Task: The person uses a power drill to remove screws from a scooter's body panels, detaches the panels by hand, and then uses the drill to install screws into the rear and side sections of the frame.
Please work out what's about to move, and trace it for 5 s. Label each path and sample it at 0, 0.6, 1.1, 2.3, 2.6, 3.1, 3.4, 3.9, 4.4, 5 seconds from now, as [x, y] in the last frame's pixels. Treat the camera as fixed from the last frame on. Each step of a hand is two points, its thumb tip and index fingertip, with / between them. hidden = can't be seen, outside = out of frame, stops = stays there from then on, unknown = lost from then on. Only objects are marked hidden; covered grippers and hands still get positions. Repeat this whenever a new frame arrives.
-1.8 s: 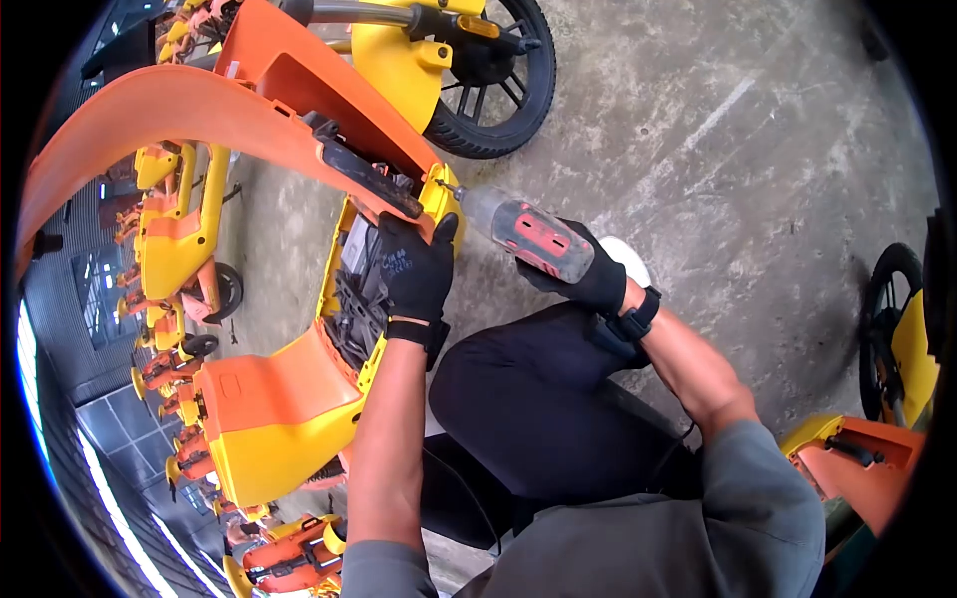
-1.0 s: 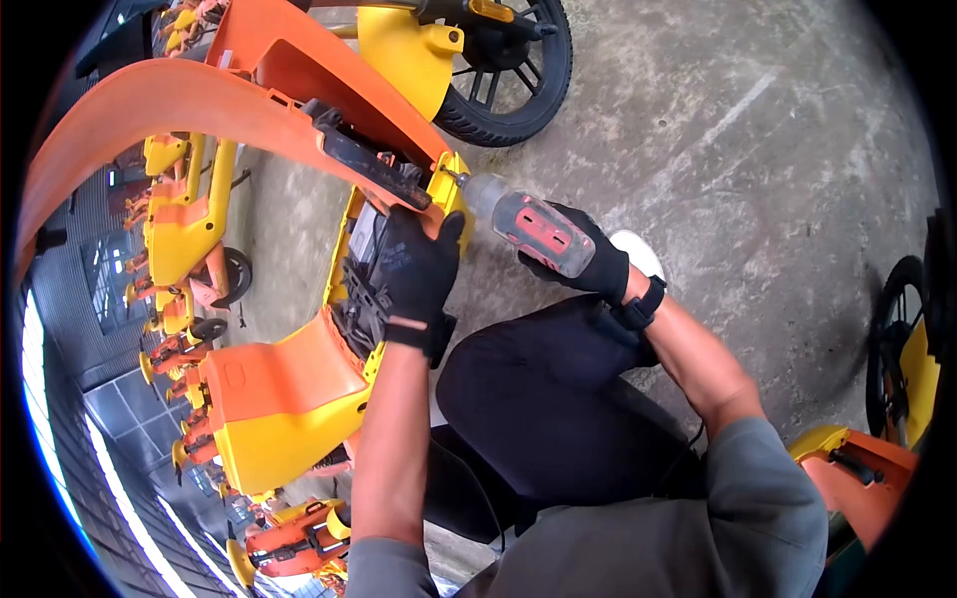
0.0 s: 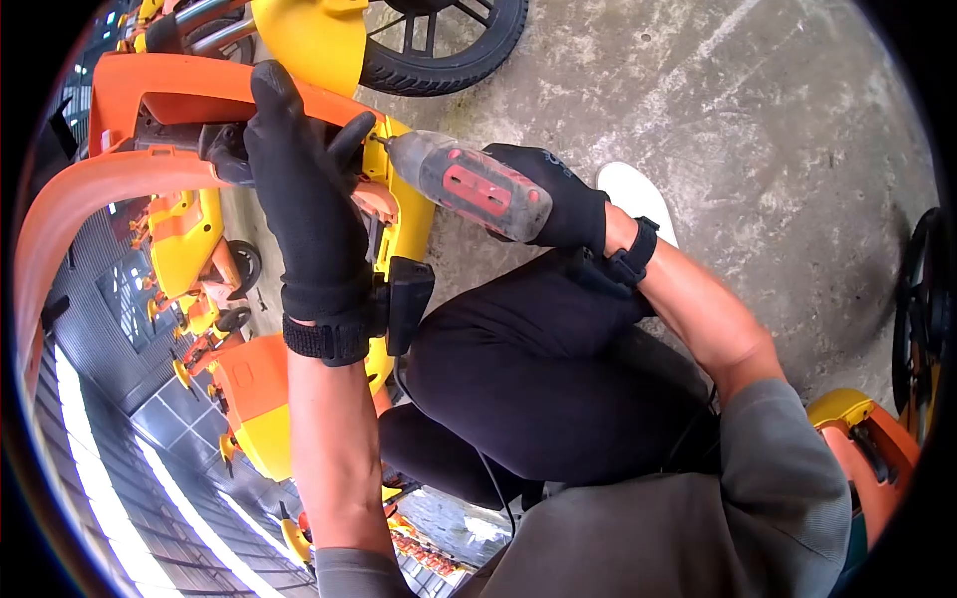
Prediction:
red and grey cordless drill: [474, 182] [472, 185] [476, 176] [472, 184] [465, 195] [467, 191] [467, 192] [469, 198] [725, 84] [255, 504]
left hand: [264, 78]/[308, 80] [255, 83]/[307, 81] [267, 78]/[305, 75] [272, 75]/[301, 74] [265, 80]/[295, 72] [269, 77]/[299, 73] [262, 75]/[305, 71] [282, 90]/[296, 72] [211, 457]/[208, 429] [441, 408]/[444, 402]
right hand: [485, 223]/[472, 181] [482, 224]/[473, 184] [475, 213]/[466, 166] [474, 216]/[456, 152] [476, 226]/[460, 152] [478, 221]/[463, 157] [472, 229]/[454, 147] [491, 230]/[467, 155] [724, 184]/[647, 68] [301, 534]/[273, 471]

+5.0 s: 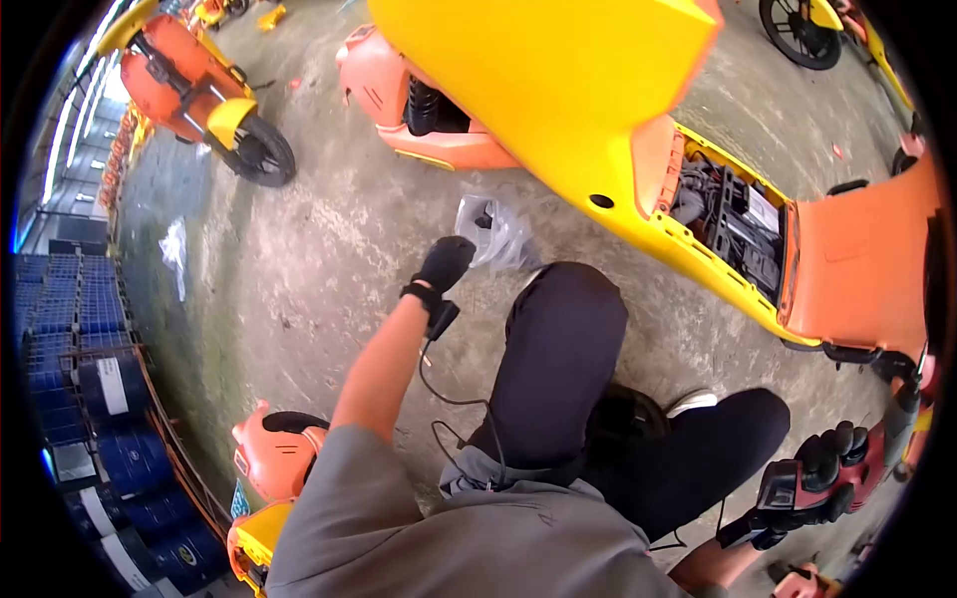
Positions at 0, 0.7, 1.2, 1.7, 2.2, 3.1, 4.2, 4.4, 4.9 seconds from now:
red and grey cordless drill: [864, 456] [827, 365] [820, 381] [811, 364] [798, 373] [786, 430] [787, 430] [778, 427] [785, 458]
small dark screw: hidden hidden hidden hidden hidden [732, 303] [764, 315] [769, 319] [767, 342]
left hand: [470, 247]/[474, 246] [493, 221]/[493, 222] [492, 219]/[489, 214] [492, 218]/[489, 230] [497, 170]/[501, 168] [734, 261]/[744, 262] [771, 296]/[766, 300] [776, 299]/[771, 307] [779, 314]/[769, 336]
right hand: [838, 487]/[852, 433] [789, 395]/[802, 375] [773, 421]/[787, 406] [778, 391]/[771, 350] [757, 408]/[751, 347] [749, 474]/[760, 409] [747, 471]/[770, 416] [741, 465]/[766, 414] [769, 478]/[797, 432]

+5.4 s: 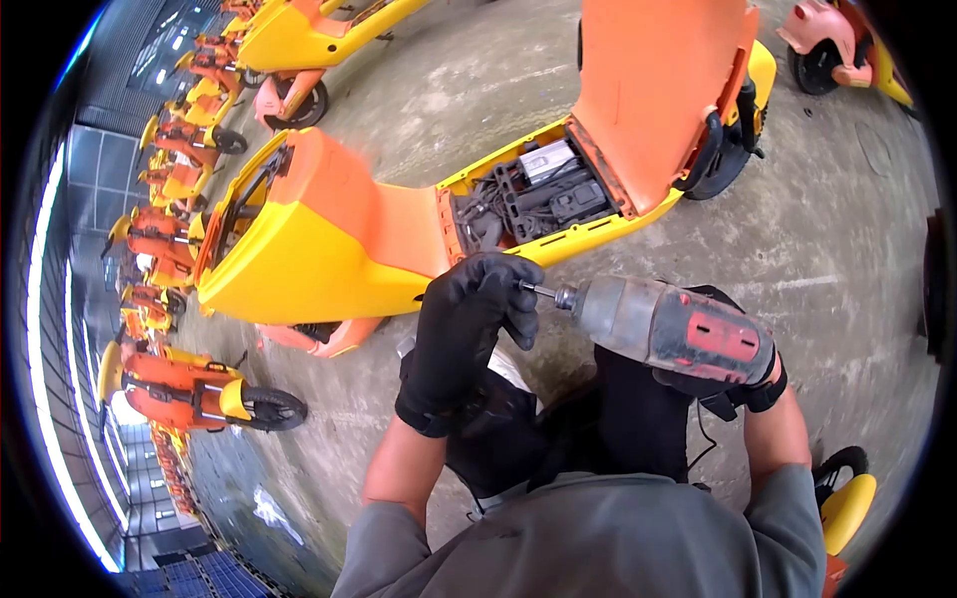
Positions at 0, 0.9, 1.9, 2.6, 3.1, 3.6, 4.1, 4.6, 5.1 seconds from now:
red and grey cordless drill: [673, 329] [795, 227] [738, 186] [732, 182] [775, 212] [826, 253] [577, 268] [500, 276] [519, 271]
small dark screw: [525, 284] [727, 189] [702, 180] [691, 179] hidden hidden hidden hidden hidden
left hand: [497, 260]/[530, 273] [668, 219]/[643, 183] [675, 203]/[666, 164] [675, 206]/[668, 160] [651, 213]/[637, 188] [315, 346]/[321, 337] [424, 369]/[426, 369] [451, 361]/[443, 359] [415, 353]/[418, 366]
right hand: [674, 378]/[659, 320] [796, 254]/[771, 238] [747, 207]/[729, 214] [740, 208]/[729, 214] [780, 235]/[759, 231] [826, 298]/[806, 264] [594, 353]/[576, 286] [495, 325]/[514, 262] [520, 318]/[523, 269]

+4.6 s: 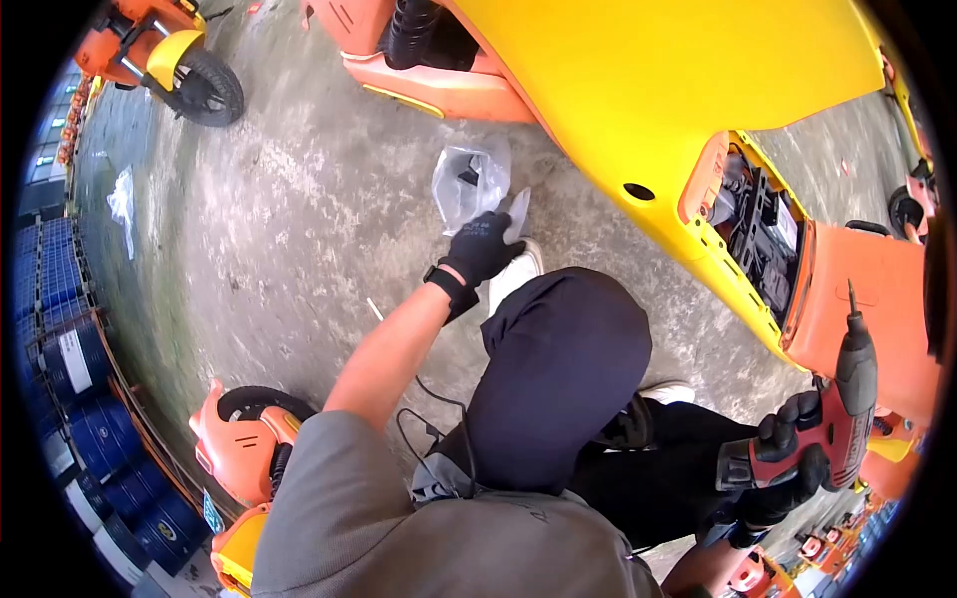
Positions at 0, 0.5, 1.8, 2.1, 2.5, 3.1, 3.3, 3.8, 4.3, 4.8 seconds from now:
red and grey cordless drill: [840, 419] [830, 408] [814, 402] [817, 388] [813, 388] [813, 392] [815, 396] [813, 407] [832, 466] [825, 489]
small clear plastic bag of black screws: [514, 217] [532, 228] [504, 215] [507, 219] [499, 223] [507, 221] [508, 221] [518, 220] stops
small dark screw: hidden hidden hidden hidden hidden hidden hidden hidden [763, 285] [808, 394]
left hand: [521, 241]/[506, 225] [517, 207]/[500, 222] [511, 213]/[502, 213] [514, 228]/[504, 227] [515, 235]/[505, 234] [516, 234]/[505, 232] [516, 234]/[506, 230] [508, 235]/[499, 234] [747, 295]/[757, 273] [797, 395]/[815, 380]
right hand: [811, 444]/[823, 383] [800, 436]/[808, 378] [795, 432]/[783, 384] [801, 426]/[780, 378] [794, 427]/[772, 377] [791, 425]/[777, 374] [792, 429]/[778, 377] [789, 441]/[777, 391] [801, 515]/[800, 449] [790, 538]/[800, 474]

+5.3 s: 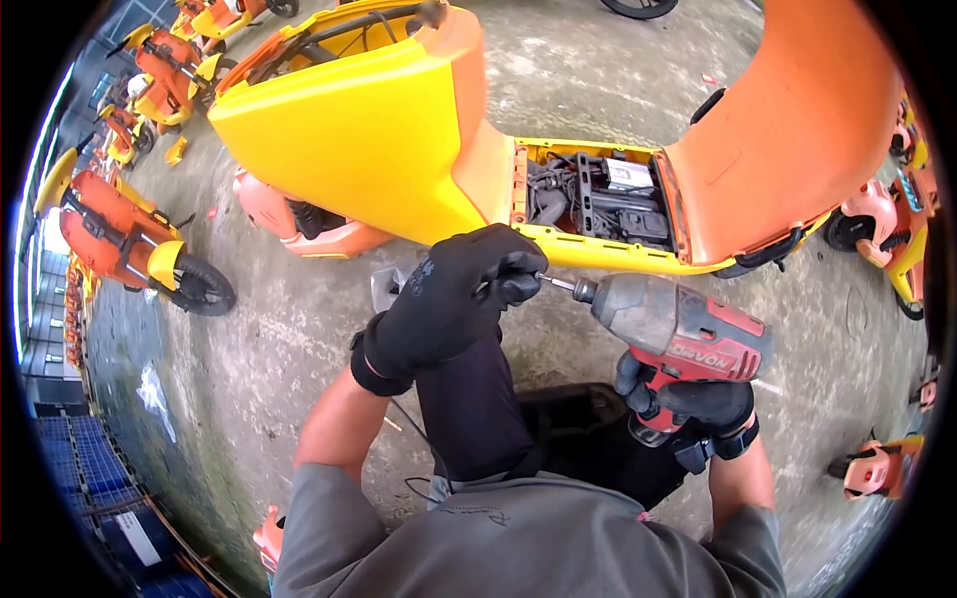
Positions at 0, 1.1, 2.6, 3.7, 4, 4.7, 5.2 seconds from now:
red and grey cordless drill: [682, 330] [705, 337] [739, 243] [727, 234] [726, 234] [825, 232] [738, 246]
small dark screw: [538, 275] [561, 280] [682, 250] hidden hidden hidden hidden
left hand: [527, 283]/[536, 261] [540, 298]/[556, 272] [672, 268]/[678, 240] [675, 268]/[681, 240] [674, 269]/[680, 242] [583, 171]/[579, 114] [431, 410]/[433, 417]
right hand: [666, 393]/[639, 334] [691, 398]/[661, 343] [738, 273]/[734, 267] [730, 262]/[732, 268] [731, 266]/[734, 271] [811, 271]/[795, 231] [722, 282]/[703, 247]

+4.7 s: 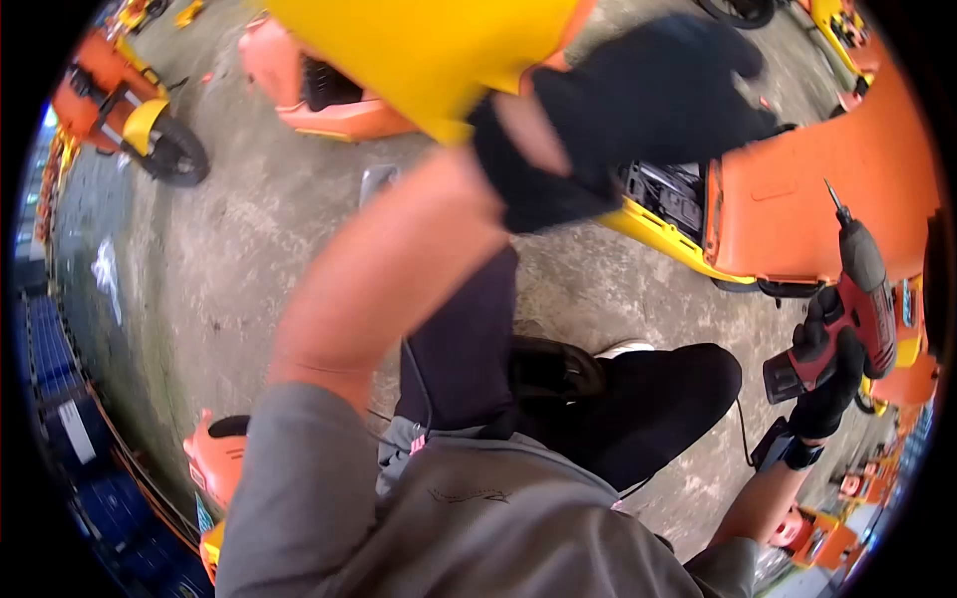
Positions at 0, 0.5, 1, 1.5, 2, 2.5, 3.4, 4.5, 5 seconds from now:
red and grey cordless drill: [864, 303] [809, 277] [641, 161] [621, 143] [623, 145] [628, 153] stops
left hand: [740, 142]/[760, 87] [401, 334]/[399, 341] [383, 340]/[380, 342] [351, 358]/[351, 363] [211, 192]/[210, 171] outside outside outside unknown
right hand: [844, 331]/[837, 287] [787, 306]/[773, 264] [647, 191]/[662, 172] [635, 166]/[636, 144] [653, 150]/[664, 137] [471, 381]/[477, 367] [295, 275]/[305, 280] unknown

